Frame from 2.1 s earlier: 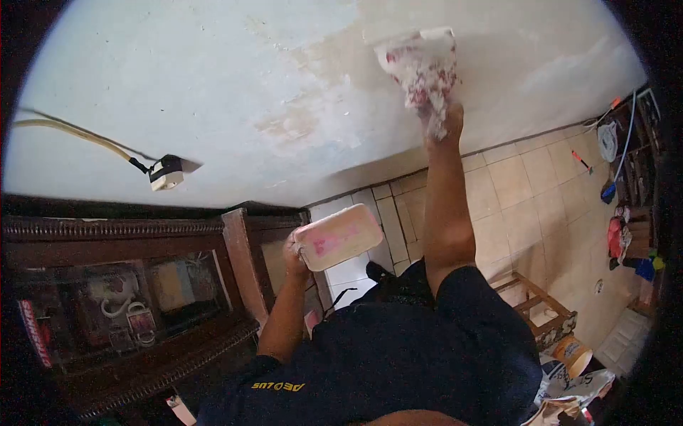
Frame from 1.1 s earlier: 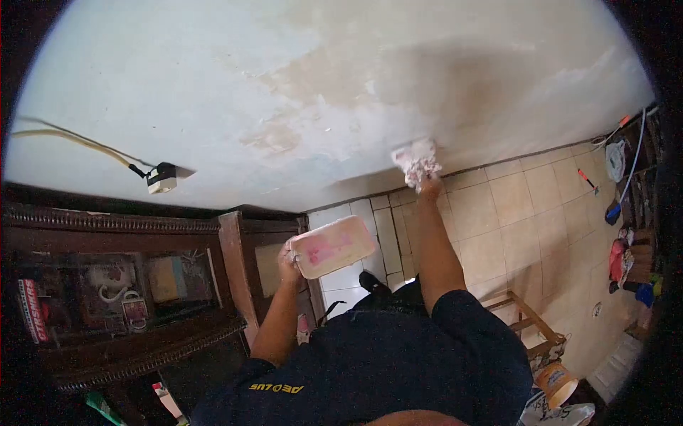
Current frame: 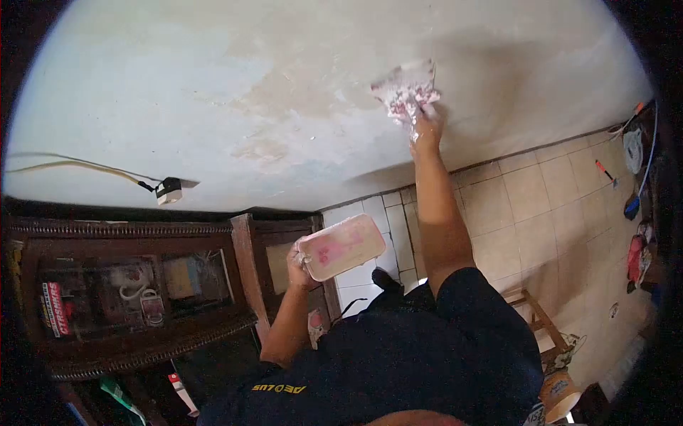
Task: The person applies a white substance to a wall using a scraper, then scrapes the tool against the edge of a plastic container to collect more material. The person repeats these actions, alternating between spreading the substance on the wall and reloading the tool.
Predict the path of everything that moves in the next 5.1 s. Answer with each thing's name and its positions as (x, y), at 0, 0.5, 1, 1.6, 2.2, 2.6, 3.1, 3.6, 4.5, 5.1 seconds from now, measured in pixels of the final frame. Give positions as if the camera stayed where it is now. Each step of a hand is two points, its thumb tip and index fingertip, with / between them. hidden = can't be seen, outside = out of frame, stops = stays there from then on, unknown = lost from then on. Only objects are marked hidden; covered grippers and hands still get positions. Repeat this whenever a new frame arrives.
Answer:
red plaster-covered scraper: (409, 94) (422, 129) (426, 167) (418, 171) (384, 131) (391, 195) (395, 219) (411, 185) (384, 128) (381, 135)
pink rectangular plastic container: (341, 247) (345, 254) (346, 254) (344, 252) (330, 254) (329, 248) (357, 228) (371, 225) (309, 254) (323, 250)
left hand: (305, 249)/(313, 239) (309, 258)/(314, 243) (311, 257)/(318, 245) (312, 255)/(317, 242) (293, 258)/(301, 246) (295, 253)/(299, 245) (331, 226)/(336, 215) (331, 229)/(340, 217) (276, 262)/(283, 252) (290, 256)/(294, 245)
right hand: (411, 101)/(408, 95) (426, 145)/(426, 136) (427, 172)/(430, 169) (430, 178)/(423, 170) (386, 137)/(385, 138) (408, 206)/(406, 209) (432, 219)/(415, 204) (428, 178)/(423, 164) (393, 139)/(396, 133) (387, 149)/(389, 142)

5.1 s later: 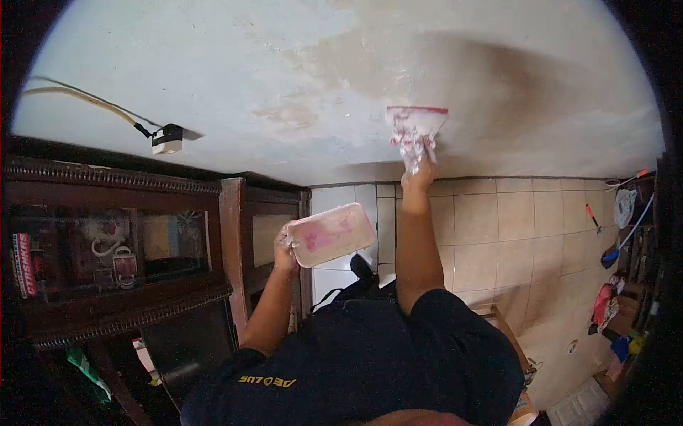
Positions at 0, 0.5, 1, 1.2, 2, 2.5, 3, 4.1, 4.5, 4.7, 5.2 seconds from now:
red plaster-covered scraper: (416, 129) (363, 238) (381, 251) (379, 252) (417, 109) (439, 110) (412, 163) (422, 136) (422, 107) stops
right hand: (420, 145)/(421, 138) (383, 249)/(376, 244) (411, 260)/(404, 253) (401, 263)/(398, 254) (423, 116)/(426, 112) (454, 132)/(448, 121) (423, 173)/(420, 160) (423, 145)/(429, 143) (429, 122)/(431, 114) (420, 116)/(425, 111) (430, 128)/(428, 120)

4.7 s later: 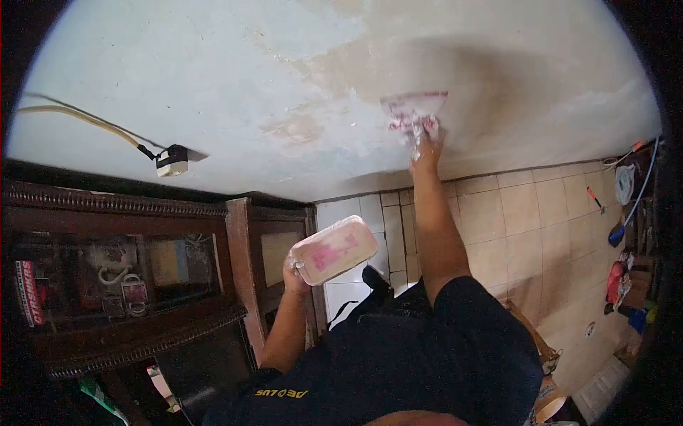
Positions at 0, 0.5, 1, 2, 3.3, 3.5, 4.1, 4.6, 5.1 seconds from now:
red plaster-covered scraper: (416, 114) (417, 116) (411, 189) (562, 266) (592, 161) (603, 184) hidden hidden hidden
pink rectangular plastic container: (334, 250) (334, 251) (335, 252) (455, 261) (510, 200) (509, 199) (503, 200) (491, 194) (494, 196)
left hand: (294, 253)/(306, 244) (295, 253)/(308, 245) (293, 253)/(305, 245) (391, 256)/(401, 233) (449, 206)/(454, 173) (439, 201)/(448, 180) (431, 202)/(444, 170) (424, 194)/(435, 172) (427, 198)/(443, 175)
right hand: (418, 122)/(422, 116) (429, 133)/(426, 125) (418, 195)/(420, 190) (580, 265)/(584, 255) (613, 188)/(597, 145) (610, 183)/(602, 162) unknown

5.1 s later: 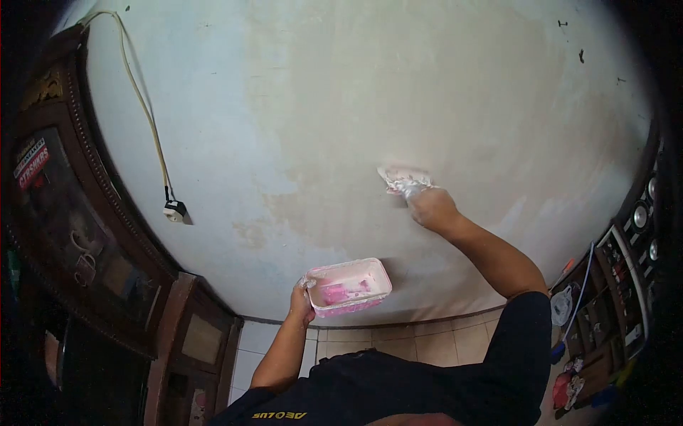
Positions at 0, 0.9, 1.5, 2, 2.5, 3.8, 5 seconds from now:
red plaster-covered scraper: (407, 182) (407, 172) (432, 80) (426, 181) (474, 27) (427, 225) outside
left hand: (310, 279)/(323, 273) (311, 280)/(323, 277) (309, 288)/(322, 281) (310, 289)/(323, 283) (313, 291)/(324, 285) (310, 295)/(321, 288) (304, 297)/(319, 291)
right hand: (413, 203)/(414, 197) (415, 179)/(409, 173) (441, 98)/(437, 94) (435, 176)/(430, 173) (480, 17)/(471, 12) (444, 228)/(437, 223) (466, 5)/(461, 7)

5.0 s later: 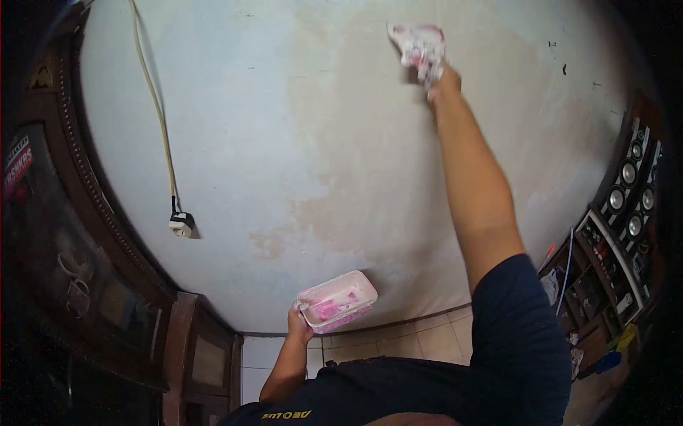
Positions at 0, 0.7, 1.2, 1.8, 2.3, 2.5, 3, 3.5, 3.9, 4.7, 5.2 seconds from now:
red plaster-covered scraper: (422, 50) (398, 19) (367, 174) (360, 145) (402, 219) (404, 227) (396, 21) (375, 225) (399, 40) (409, 17) (392, 93)
pink rectangular plastic container: (337, 301) (337, 300) (339, 295) (338, 285) (351, 266) (352, 266) (349, 280) (347, 281) (353, 273) stops
left hand: (301, 301)/(312, 295) (300, 303)/(310, 295) (300, 301)/(311, 293) (298, 297)/(302, 289) (315, 273)/(314, 262) (320, 277)/(316, 266) (315, 289)/(314, 276) (315, 288)/(316, 281) (311, 283)/(317, 275) stops
right hand: (436, 57)/(432, 58) (413, 28)/(404, 25) (382, 174)/(376, 173) (382, 144)/(377, 142) (424, 217)/(412, 217) (429, 221)/(415, 223) (414, 39)/(402, 33) (390, 223)/(385, 221) (410, 62)/(407, 60) (422, 26)/(419, 28) (415, 79)/(408, 80)

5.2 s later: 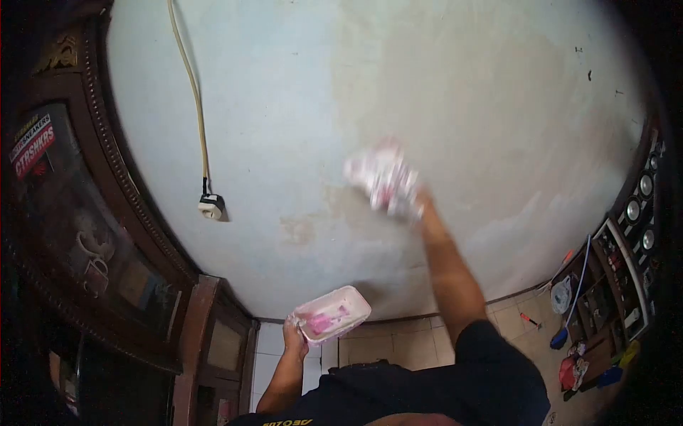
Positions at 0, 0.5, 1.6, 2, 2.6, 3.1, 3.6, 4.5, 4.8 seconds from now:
red plaster-covered scraper: (384, 179) (383, 219) (363, 238) (365, 221) (383, 295) (418, 275) (436, 265) (463, 254) (443, 256)
pink rectangular plastic container: (331, 315) (329, 315) (329, 317) (329, 317) (335, 309) (357, 276) (405, 259) (426, 260) (425, 263)
left hand: (295, 315)/(303, 311) (297, 317)/(305, 312) (308, 320)/(307, 314) (306, 321)/(306, 316) (313, 307)/(315, 302) (333, 269)/(338, 265) (386, 253)/(391, 250) (412, 255)/(407, 250) (413, 257)/(408, 251)
right hand: (410, 167)/(406, 162) (386, 245)/(386, 243) (371, 248)/(376, 246) (368, 231)/(372, 229) (392, 295)/(391, 292) (426, 276)/(424, 276) (442, 275)/(442, 271) (472, 254)/(473, 251) (450, 262)/(447, 255)

